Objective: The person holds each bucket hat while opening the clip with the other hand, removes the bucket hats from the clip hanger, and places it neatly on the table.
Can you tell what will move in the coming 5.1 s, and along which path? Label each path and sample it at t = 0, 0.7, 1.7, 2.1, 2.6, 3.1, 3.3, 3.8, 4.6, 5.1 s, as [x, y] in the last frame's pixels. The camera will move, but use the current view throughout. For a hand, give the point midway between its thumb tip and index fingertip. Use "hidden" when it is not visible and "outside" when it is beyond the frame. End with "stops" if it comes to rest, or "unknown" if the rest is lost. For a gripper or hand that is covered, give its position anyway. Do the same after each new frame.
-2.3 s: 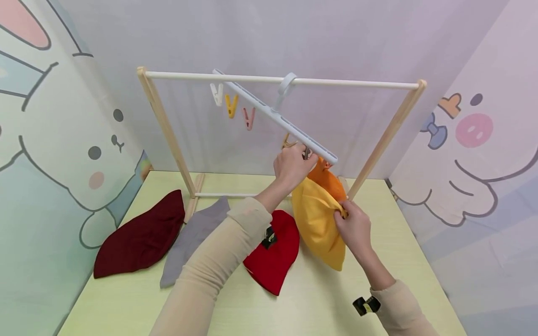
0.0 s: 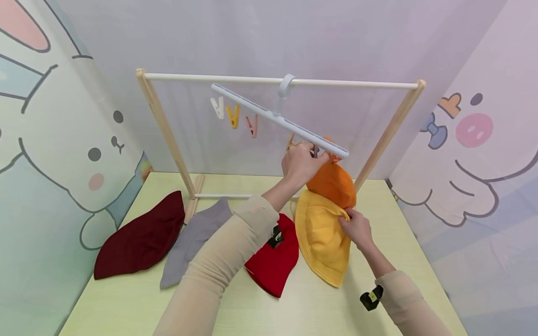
yellow bucket hat: [322, 236] [325, 241] [323, 242] [321, 243] [322, 245] [322, 245] [321, 250] stops
right hand: [344, 219] [347, 221] [347, 225] [347, 229] [347, 231] [346, 230] [345, 229] [347, 226] [343, 217] [340, 209]

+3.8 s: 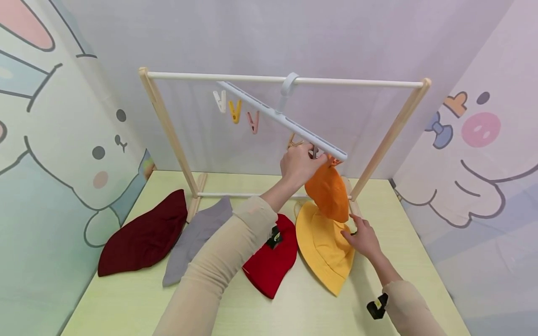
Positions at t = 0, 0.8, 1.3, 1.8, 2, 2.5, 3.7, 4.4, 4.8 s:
orange bucket hat: [328, 191] [328, 191] [328, 191] [323, 192] [322, 191] [322, 193] [328, 211] [330, 216] [331, 218]
right hand: [350, 226] [346, 217] [343, 208] [339, 204] [341, 204] [343, 202] [350, 197] [352, 203] [351, 205]

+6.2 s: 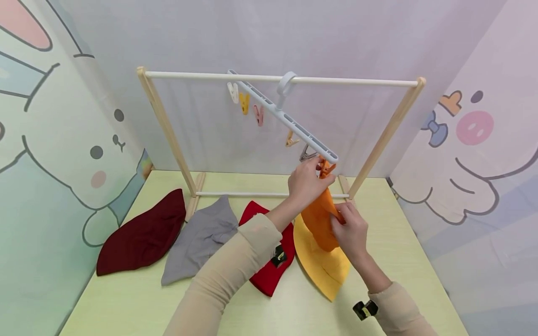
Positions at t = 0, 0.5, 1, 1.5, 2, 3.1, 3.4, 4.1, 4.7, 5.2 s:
orange bucket hat: [321, 218] [319, 218] [319, 218] [319, 218] [319, 218] [324, 217] [328, 215] [338, 207] [353, 201] [365, 204]
right hand: [335, 213] [330, 216] [330, 216] [331, 215] [333, 214] [346, 208] [348, 202] [360, 196] [378, 194] [392, 196]

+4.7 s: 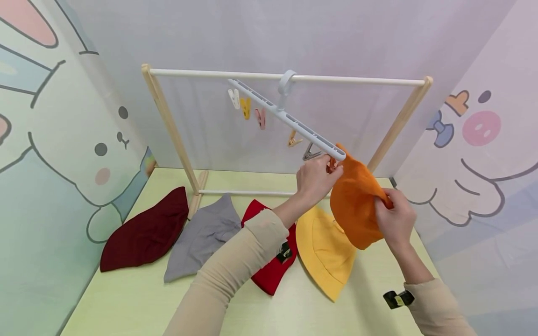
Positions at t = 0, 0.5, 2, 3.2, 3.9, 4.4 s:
orange bucket hat: [358, 201] [370, 204] [393, 232] [394, 245] stops
right hand: [383, 194] [399, 196] [421, 222] [426, 232] [423, 237] [425, 243]

